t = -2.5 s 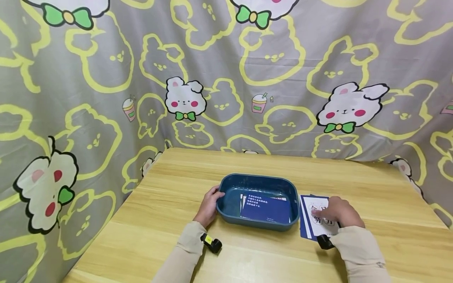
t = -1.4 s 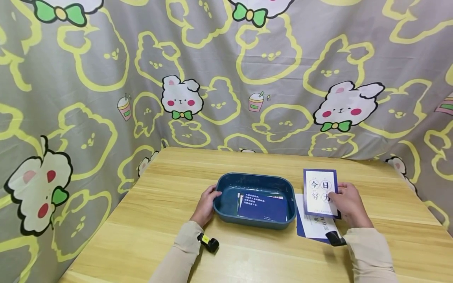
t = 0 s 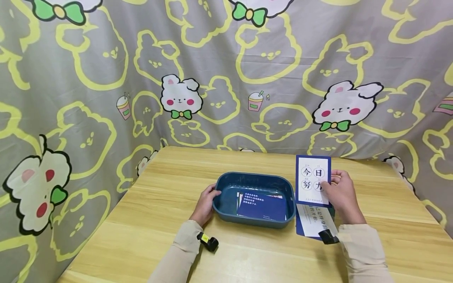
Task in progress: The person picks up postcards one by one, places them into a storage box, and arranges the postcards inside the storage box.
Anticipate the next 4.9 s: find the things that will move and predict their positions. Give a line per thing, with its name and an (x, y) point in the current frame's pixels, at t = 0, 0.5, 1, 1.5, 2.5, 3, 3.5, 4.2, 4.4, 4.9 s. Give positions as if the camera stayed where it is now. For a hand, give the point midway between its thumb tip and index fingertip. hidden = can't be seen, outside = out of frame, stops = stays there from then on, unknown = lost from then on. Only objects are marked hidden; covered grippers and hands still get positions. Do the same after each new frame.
white postcard with blue border: (313, 180) (304, 178) (296, 179) (284, 180) (269, 187) (263, 193) (261, 200) (261, 207) stops
right hand: (328, 177) (319, 174) (310, 173) (297, 173) (276, 178) (268, 184) (263, 190) (268, 186) (292, 181) (322, 214)

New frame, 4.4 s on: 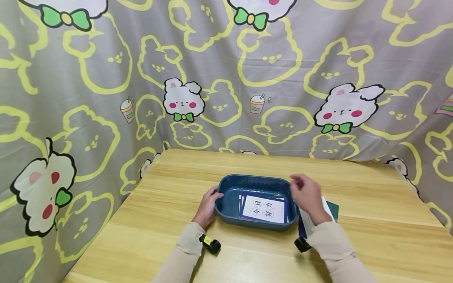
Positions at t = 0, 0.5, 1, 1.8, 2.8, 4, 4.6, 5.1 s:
plain white postcard with text: (316, 217) (318, 216) (326, 201) (324, 193) (311, 187) (294, 182) (283, 182) (274, 186)
right hand: (294, 183) (325, 216) (337, 196) (338, 188) (323, 179) (302, 171) (290, 172) (280, 175)

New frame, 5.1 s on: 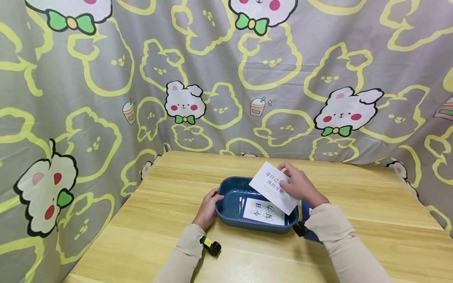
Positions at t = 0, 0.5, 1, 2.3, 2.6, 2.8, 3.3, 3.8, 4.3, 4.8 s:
plain white postcard with text: (275, 188) (270, 195) (266, 204) (262, 210) stops
dark blue postcard: (311, 219) (311, 219) (311, 219) (319, 218) (322, 215) (324, 213) (329, 208) (326, 196) (325, 192) (322, 189)
right hand: (281, 177) (272, 184) (265, 193) (319, 213) unknown

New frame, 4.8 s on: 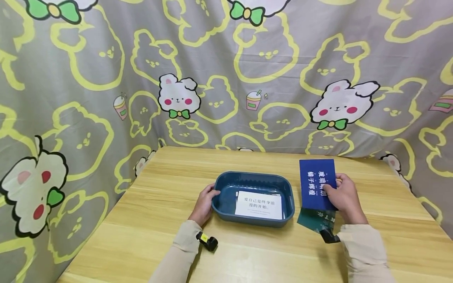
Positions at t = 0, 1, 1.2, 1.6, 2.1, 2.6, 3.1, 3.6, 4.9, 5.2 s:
dark blue postcard: (319, 185) (306, 175) (302, 175) (298, 171) (289, 172) (279, 177) (270, 185) (261, 196) (260, 206) (260, 206)
right hand: (330, 182) (317, 170) (314, 168) (309, 165) (299, 164) (286, 170) (275, 177) (263, 188) unknown

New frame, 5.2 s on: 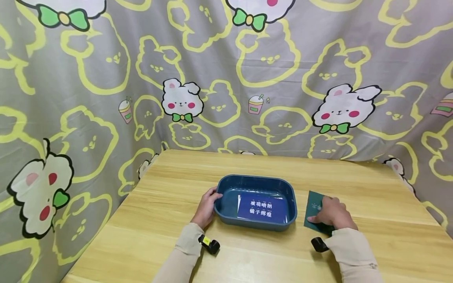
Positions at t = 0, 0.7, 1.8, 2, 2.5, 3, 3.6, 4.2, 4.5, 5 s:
dark green postcard: (321, 213) (321, 198) (319, 181) (318, 178) (311, 178) (302, 175) (284, 180) (269, 190) (263, 199) (258, 207)
right hand: (317, 209) (333, 200) (333, 185) (332, 183) (325, 181) (315, 175) (298, 178) (282, 184) (273, 190) (267, 193)

